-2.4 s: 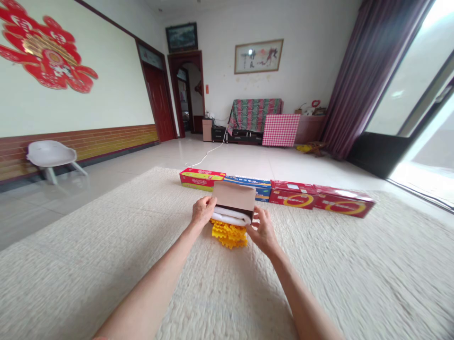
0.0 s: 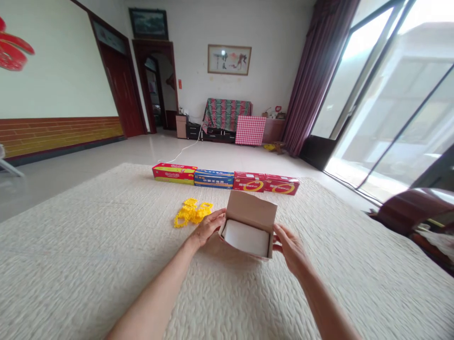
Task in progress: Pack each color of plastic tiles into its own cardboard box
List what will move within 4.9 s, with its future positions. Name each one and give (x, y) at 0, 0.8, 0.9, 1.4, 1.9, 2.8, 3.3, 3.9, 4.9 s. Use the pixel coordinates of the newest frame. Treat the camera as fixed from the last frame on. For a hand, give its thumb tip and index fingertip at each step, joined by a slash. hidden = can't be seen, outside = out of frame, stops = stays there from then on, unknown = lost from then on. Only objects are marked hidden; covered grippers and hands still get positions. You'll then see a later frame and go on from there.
right hand: (273, 224)/(268, 226) (277, 227)/(268, 222) (273, 230)/(267, 222) (268, 235)/(267, 224) (266, 238)/(266, 226) (268, 241)/(279, 222) (274, 237)/(272, 230) (266, 234)/(268, 219) (272, 233)/(277, 214)

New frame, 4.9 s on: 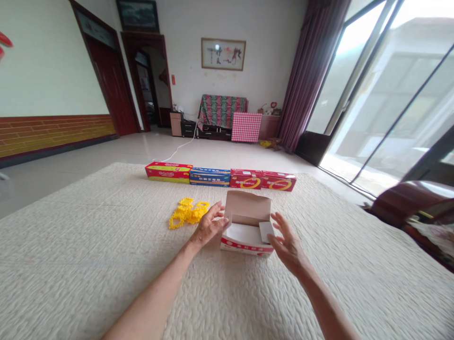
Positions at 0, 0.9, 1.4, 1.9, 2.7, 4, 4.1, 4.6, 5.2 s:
white cardboard box with red stripes: (247, 230) (247, 234) (245, 234) (245, 234) (246, 235) (328, 205) (329, 205) (333, 204) (333, 204)
left hand: (226, 218)/(223, 203) (228, 222)/(230, 213) (227, 229)/(230, 212) (228, 228)/(231, 214) (229, 230)/(232, 223) (256, 197)/(256, 195) (255, 198)/(256, 196) (276, 183)/(280, 179) (278, 181)/(278, 181)
right hand: (270, 232)/(275, 212) (266, 235)/(264, 222) (265, 235)/(262, 227) (266, 235)/(262, 227) (266, 237)/(262, 235) (344, 211)/(344, 207) (340, 209)/(340, 203) (287, 183)/(283, 177) (292, 179)/(290, 181)

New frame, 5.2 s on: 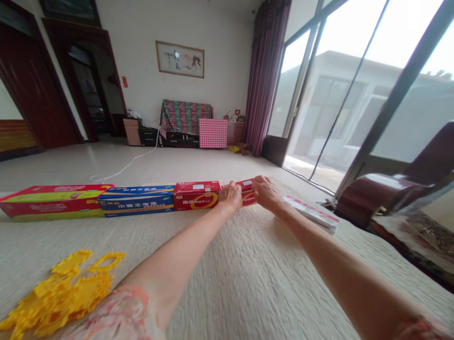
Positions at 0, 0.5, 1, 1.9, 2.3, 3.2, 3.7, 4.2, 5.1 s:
red cardboard box with yellow swirl: (245, 193) (206, 250) (168, 324) (180, 324) (176, 327) outside (176, 332) (174, 314) (179, 309)
left hand: (239, 194)/(239, 193) (180, 259)/(188, 261) outside outside/(141, 306) outside/(141, 308) outside/(140, 300) (99, 324)/(130, 267) (114, 297)/(128, 270) (96, 299)/(113, 297)
right hand: (255, 189)/(253, 192) (223, 255)/(219, 263) outside outside/(210, 277) outside/(214, 279) (214, 320)/(218, 289) (229, 308)/(231, 282) (208, 323)/(220, 279) (242, 306)/(238, 293)

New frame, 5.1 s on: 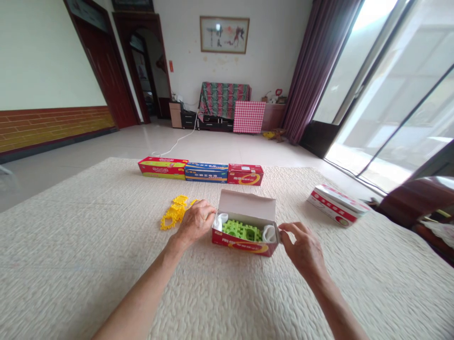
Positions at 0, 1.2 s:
red cardboard box with yellow swirl: (245, 229) (233, 214)
left hand: (212, 212)/(217, 214) (204, 208)/(215, 197)
right hand: (283, 231)/(280, 228) (262, 216)/(256, 204)

